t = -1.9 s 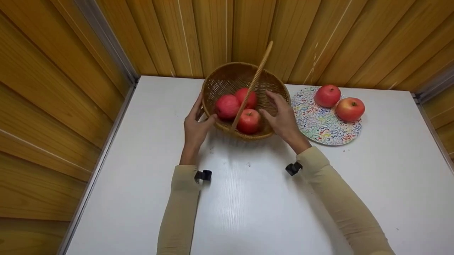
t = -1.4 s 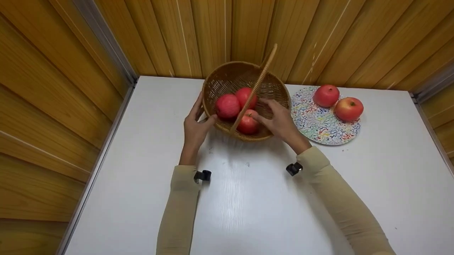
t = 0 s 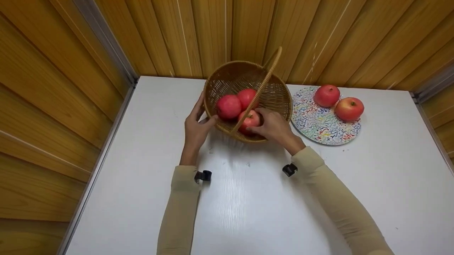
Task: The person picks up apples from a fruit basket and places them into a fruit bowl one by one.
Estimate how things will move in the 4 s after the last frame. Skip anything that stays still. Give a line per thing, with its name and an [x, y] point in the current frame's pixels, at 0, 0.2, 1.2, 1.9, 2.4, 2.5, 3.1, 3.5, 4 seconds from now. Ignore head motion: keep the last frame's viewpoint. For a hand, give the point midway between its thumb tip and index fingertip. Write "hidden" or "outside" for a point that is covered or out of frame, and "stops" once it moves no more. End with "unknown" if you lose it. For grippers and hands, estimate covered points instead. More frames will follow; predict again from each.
red apple: [250, 122] [251, 121] [257, 109] [274, 98] [286, 93] [289, 92] [306, 86] [313, 87] [313, 91]
right hand: [255, 122] [255, 121] [264, 111] [281, 99] [295, 95] [298, 94] [314, 87] [321, 88] [320, 92]

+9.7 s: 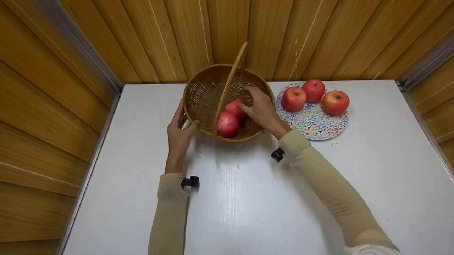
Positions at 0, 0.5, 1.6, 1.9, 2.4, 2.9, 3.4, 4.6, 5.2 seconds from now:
red apple: [236, 109] [236, 109] [236, 108] [237, 107] [237, 103] [237, 98] [240, 94] [261, 85] [280, 87]
right hand: [244, 98] [242, 100] [237, 109] [239, 108] [240, 102] [241, 97] [246, 93] [270, 86] [291, 89]

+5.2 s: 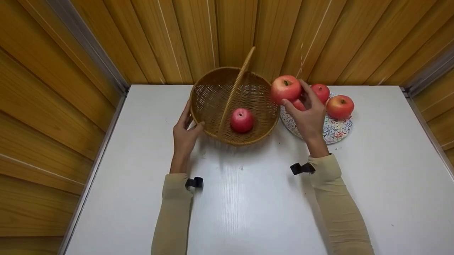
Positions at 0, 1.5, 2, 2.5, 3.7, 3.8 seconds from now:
red apple: [286, 90] [324, 96] [326, 101] [323, 106] [320, 113] [320, 113]
right hand: [296, 92] [334, 99] [335, 103] [333, 107] [329, 112] [329, 113]

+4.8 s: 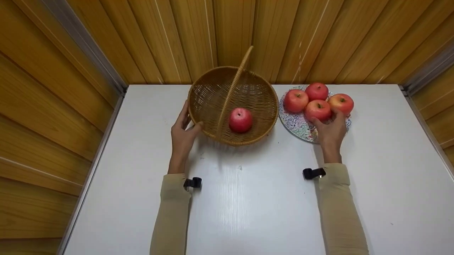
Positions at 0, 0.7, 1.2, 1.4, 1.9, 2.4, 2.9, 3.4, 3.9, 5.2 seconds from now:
right hand: [327, 114] [330, 107] [328, 103] [327, 102] [319, 102] [302, 102] [286, 99] [266, 103] [255, 109] [243, 118]

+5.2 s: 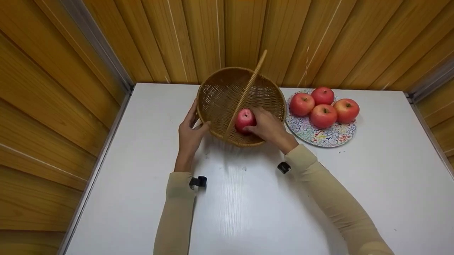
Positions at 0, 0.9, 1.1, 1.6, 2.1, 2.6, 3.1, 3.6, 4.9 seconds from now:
pinkish-red apple: [245, 120] [245, 120] [246, 118] [248, 111] [253, 111] [259, 108] [265, 108] [272, 108] [312, 105]
right hand: [250, 119] [249, 119] [250, 117] [252, 111] [259, 111] [266, 109] [273, 110] [280, 110] [320, 106]

